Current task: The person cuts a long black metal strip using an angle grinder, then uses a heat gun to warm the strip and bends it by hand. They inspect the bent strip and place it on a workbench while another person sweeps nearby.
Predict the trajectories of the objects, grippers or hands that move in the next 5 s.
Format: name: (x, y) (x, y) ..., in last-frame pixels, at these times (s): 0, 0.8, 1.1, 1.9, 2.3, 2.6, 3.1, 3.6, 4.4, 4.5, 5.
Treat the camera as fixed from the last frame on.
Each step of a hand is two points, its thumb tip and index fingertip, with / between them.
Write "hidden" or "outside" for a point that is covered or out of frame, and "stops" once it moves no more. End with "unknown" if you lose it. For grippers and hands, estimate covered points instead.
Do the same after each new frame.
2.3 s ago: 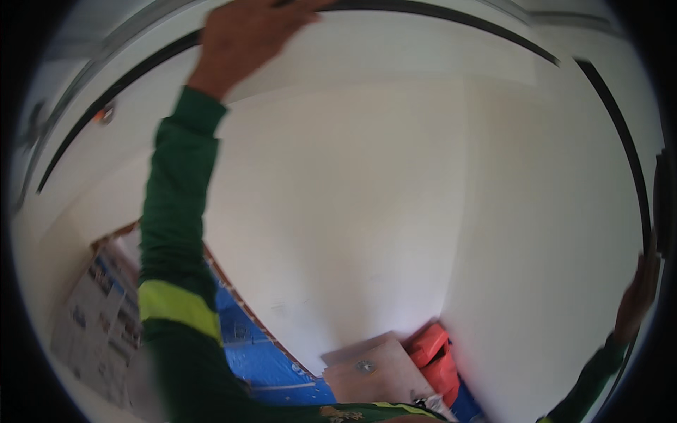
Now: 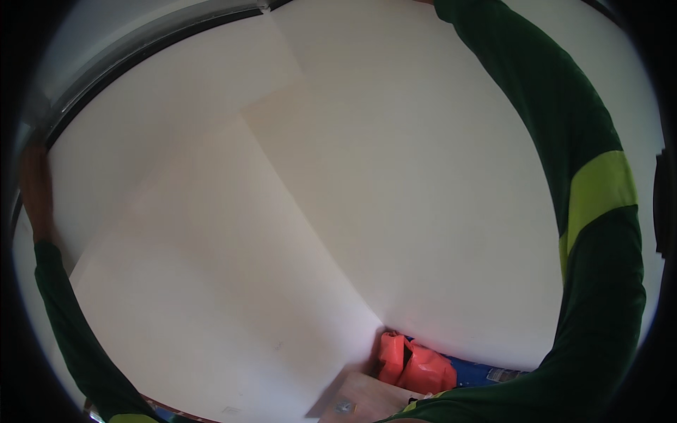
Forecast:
long black metal strip: hidden (55, 154) (56, 151) (60, 146) (63, 142) (65, 143) (55, 187) (178, 318) (226, 364) (230, 368) (248, 382)
shorter black metal strip: hidden (317, 88) (309, 90) (312, 95) (363, 180) (395, 231) (415, 257) (383, 289) (276, 377) (274, 383) (279, 397)
right hand: outside (318, 94)/(320, 83) (308, 97)/(311, 87) (311, 101)/(313, 90) (361, 183)/(365, 162) (394, 232)/(394, 217) (411, 262)/(412, 253) (378, 297)/(377, 288) (298, 390)/(293, 380) (302, 395)/(295, 386) (353, 399)/(354, 385)

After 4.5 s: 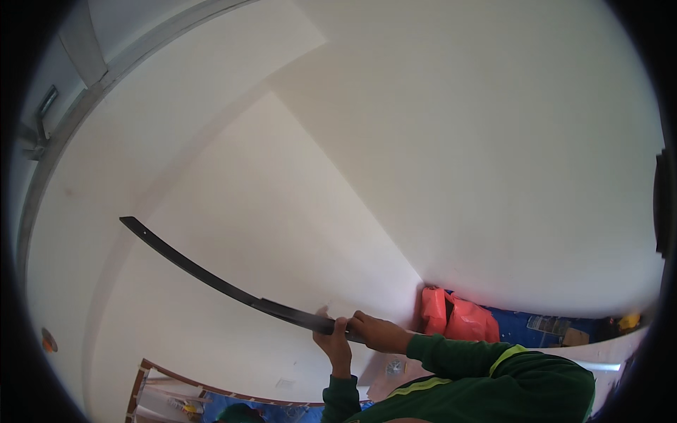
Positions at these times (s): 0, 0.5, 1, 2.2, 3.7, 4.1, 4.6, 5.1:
long black metal strip: (286, 316) (303, 331) (325, 322) (334, 293) (325, 309) (336, 299) (349, 297) (350, 294)
shorter black metal strip: (330, 326) (335, 342) (354, 340) (364, 316) (360, 324) (373, 324) stops
left hand: (337, 316)/(333, 317) (326, 325)/(332, 338) (344, 323)/(346, 335) (352, 301)/(349, 294) (343, 309)/(339, 302) (356, 304)/(351, 296) (365, 300)/(365, 292) (364, 298)/(365, 291)
right hand: (358, 336)/(350, 327) (406, 337)/(405, 324) (543, 379)/(551, 373) outside outside outside outside unknown

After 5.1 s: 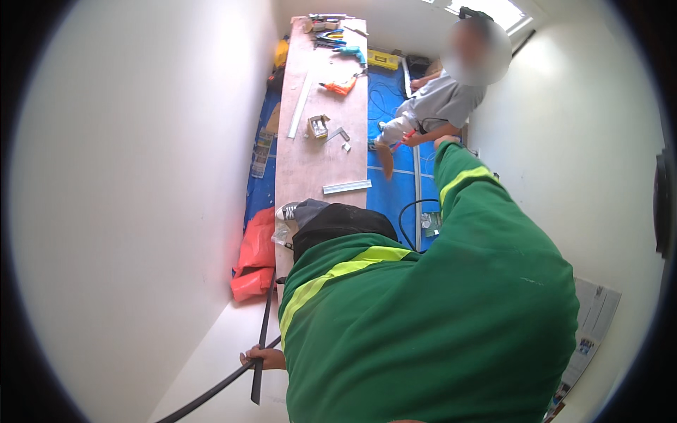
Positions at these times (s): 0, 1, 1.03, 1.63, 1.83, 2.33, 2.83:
long black metal strip: (245, 367) (250, 372) (250, 370) (255, 360) (266, 390) (218, 361) (190, 349)
shorter black metal strip: (262, 338) (266, 354) (267, 356) (280, 342) (253, 336) (80, 298) (122, 310)
left hand: (243, 353)/(238, 353) (251, 353)/(247, 352) (254, 352)/(251, 351) (263, 343)/(262, 343) (271, 359)/(269, 373) (223, 352)/(224, 356) (194, 340)/(195, 346)
right hand: (427, 139)/(435, 142) (405, 147)/(407, 142) (389, 148)/(390, 143) (284, 326)/(279, 327) (257, 342)/(255, 335) (50, 295)/(59, 291) (103, 318)/(114, 305)

